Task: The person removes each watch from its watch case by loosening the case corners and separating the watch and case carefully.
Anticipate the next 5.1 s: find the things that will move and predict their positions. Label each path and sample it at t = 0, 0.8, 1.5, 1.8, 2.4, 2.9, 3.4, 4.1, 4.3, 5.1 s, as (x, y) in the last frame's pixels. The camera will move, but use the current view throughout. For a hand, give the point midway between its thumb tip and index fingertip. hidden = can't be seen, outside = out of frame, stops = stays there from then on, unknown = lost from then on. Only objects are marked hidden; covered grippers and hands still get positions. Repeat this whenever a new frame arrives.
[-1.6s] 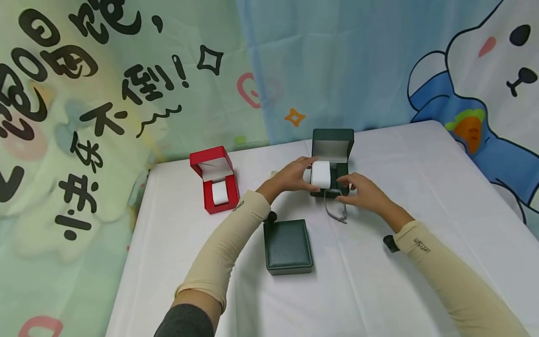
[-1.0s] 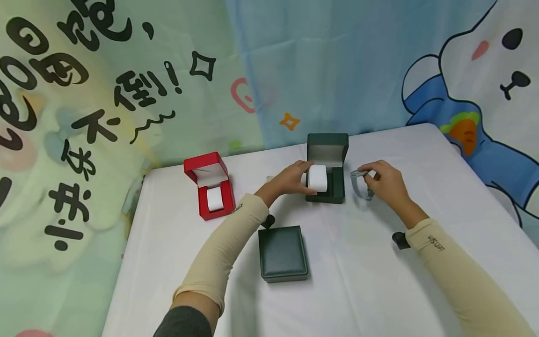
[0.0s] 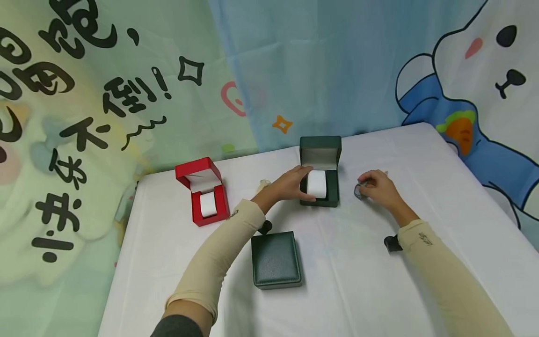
gray-blue wristwatch: (360, 190) (363, 183) (365, 176) stops
dark green watch box: (276, 259) (276, 259) (276, 259) (276, 259) (276, 259) (276, 259) (276, 259) (272, 252) stops
left hand: (329, 182) (332, 181) (332, 182) (331, 184) (320, 179) (275, 198) (275, 238) (272, 244) stops
right hand: (371, 182) (352, 173) (334, 181) (332, 184) (331, 182) (301, 197) (288, 241) (290, 243) (291, 242) (290, 235)

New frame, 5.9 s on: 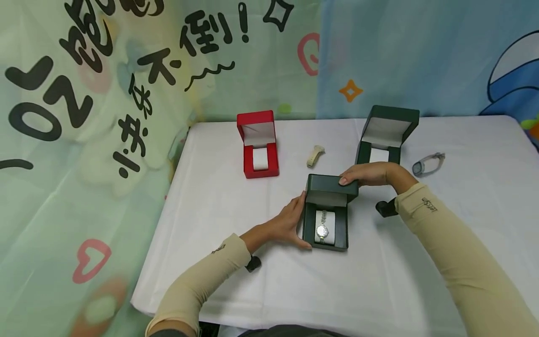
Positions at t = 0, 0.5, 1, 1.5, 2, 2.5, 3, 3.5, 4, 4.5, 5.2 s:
silver metal wristwatch: (323, 231) (323, 231) (323, 231) (323, 231) (323, 231) (324, 228) (324, 228) (322, 226) (325, 220) (328, 223) (331, 226)
left hand: (323, 214) (324, 214) (325, 215) (322, 217) (336, 222) (338, 221) (338, 219) (338, 218) (337, 215) (339, 216) (340, 219)
right hand: (351, 180) (353, 175) (368, 179) (345, 215) (345, 221) (343, 219) (342, 218) (345, 216) (340, 216) (338, 216) (343, 220)

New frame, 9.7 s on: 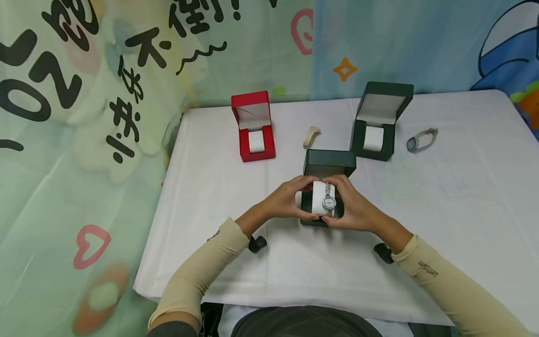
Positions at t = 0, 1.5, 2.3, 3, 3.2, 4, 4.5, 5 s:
white watch cushion: (323, 198) (319, 196) (315, 191) (313, 194) (315, 193) (317, 192) (311, 195) (311, 196)
right hand: (337, 197) (334, 192) (334, 185) (328, 192) (330, 194) (332, 191) (334, 190) (336, 189)

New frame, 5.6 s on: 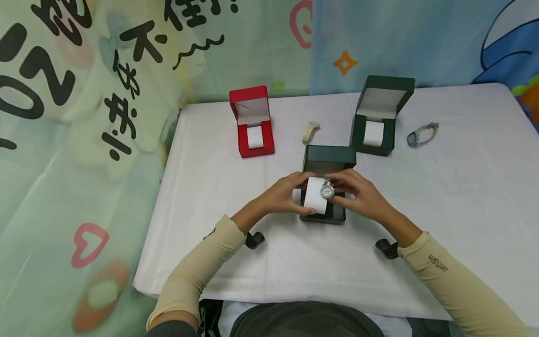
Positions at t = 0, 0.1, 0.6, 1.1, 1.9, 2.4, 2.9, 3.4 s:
silver metal wristwatch: (327, 191) (332, 190) (375, 181) (391, 186) (378, 200) (384, 197) stops
right hand: (343, 187) (345, 186) (382, 181) (396, 186) (386, 198) (344, 191) (335, 194) (337, 196)

